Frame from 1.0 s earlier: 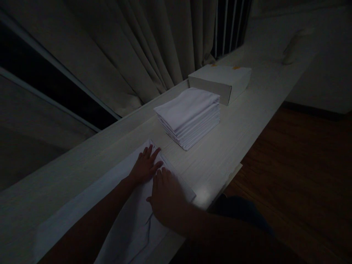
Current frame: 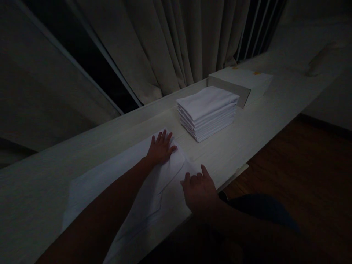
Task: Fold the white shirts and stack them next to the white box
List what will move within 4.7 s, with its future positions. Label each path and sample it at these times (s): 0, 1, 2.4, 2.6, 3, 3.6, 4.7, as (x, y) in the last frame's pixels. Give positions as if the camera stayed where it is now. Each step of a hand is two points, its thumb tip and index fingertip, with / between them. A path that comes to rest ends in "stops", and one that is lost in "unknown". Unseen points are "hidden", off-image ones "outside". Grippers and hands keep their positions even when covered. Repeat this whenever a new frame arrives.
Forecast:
left hand: (175, 146)/(170, 133) (92, 249)/(73, 233) (82, 260)/(62, 247) (83, 259)/(63, 246) (83, 257)/(66, 243) (92, 250)/(73, 238) (91, 240)/(75, 227)
right hand: (183, 185)/(185, 177) (133, 213)/(135, 188) unknown

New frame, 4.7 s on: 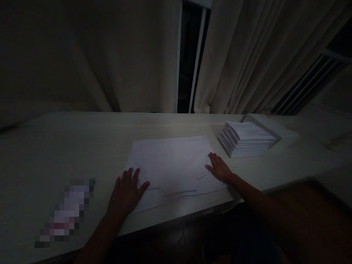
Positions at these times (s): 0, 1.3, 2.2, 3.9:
white shirt: (175, 168) (175, 173) (175, 173) (174, 187)
left hand: (147, 184)/(138, 170) (139, 223)/(133, 203) (142, 222)/(132, 202) unknown
right hand: (207, 166)/(209, 155) (241, 185)/(237, 175) (233, 194)/(230, 192) (237, 189)/(227, 183)

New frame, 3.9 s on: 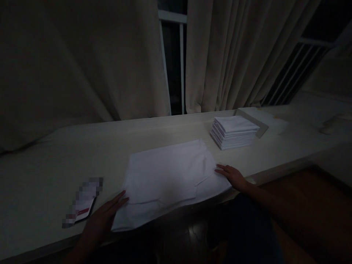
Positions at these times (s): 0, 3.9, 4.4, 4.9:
white shirt: (171, 180) (172, 171) (172, 170) (175, 172)
right hand: (225, 175)/(216, 171) (215, 152)/(216, 155) (222, 167)/(221, 164) (220, 167)/(222, 164)

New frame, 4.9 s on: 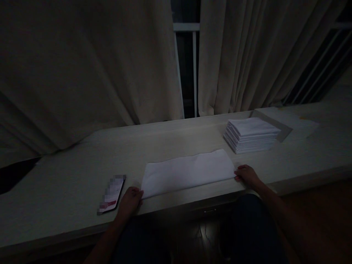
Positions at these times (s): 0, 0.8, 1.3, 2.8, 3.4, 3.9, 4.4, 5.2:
left hand: (141, 190)/(139, 191) (161, 196)/(158, 183) (164, 195)/(153, 181) (162, 192)/(158, 179) (228, 184)/(230, 174) (232, 184)/(235, 172) (235, 185)/(237, 173) (209, 172)/(208, 162)
right hand: (235, 171)/(237, 168) (143, 199)/(141, 190) (139, 182)/(143, 172) (225, 181)/(229, 167) (230, 175)/(232, 165) (223, 173)/(226, 165) (213, 156)/(220, 152) (215, 154)/(219, 150)

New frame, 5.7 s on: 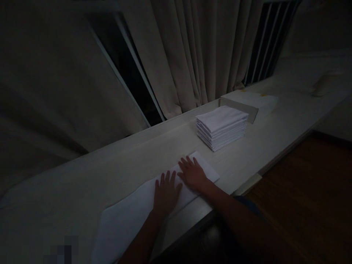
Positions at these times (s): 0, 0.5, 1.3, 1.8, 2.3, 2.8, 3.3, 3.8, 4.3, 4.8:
left hand: (181, 185)/(175, 173) (179, 185)/(175, 172) (164, 194)/(159, 181) (162, 195)/(158, 181) unknown
right hand: (179, 173)/(180, 162) (184, 166)/(189, 155) (175, 173)/(177, 160) (166, 191)/(165, 176) (165, 193)/(164, 179) (168, 193)/(166, 178) (167, 193)/(167, 178) (167, 192)/(166, 178) (166, 192)/(165, 177) (159, 191)/(154, 183)

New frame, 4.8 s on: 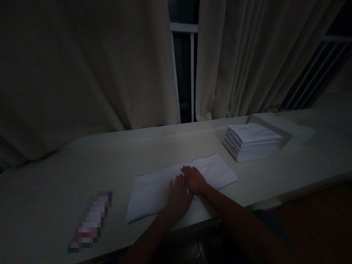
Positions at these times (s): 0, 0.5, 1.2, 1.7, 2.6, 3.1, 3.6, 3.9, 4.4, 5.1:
left hand: (191, 189)/(185, 177) (168, 182)/(163, 172) (169, 196)/(164, 181) (168, 196)/(164, 181) (211, 194)/(206, 178) (198, 179)/(194, 168) (195, 179)/(193, 167) unknown
right hand: (185, 177)/(182, 170) (182, 179)/(183, 169) (176, 186)/(176, 174) (204, 187)/(199, 176) (214, 170)/(214, 161) (214, 169)/(217, 160) (199, 173)/(196, 164) (213, 162)/(214, 153) (213, 171)/(216, 161) (212, 172)/(216, 161)

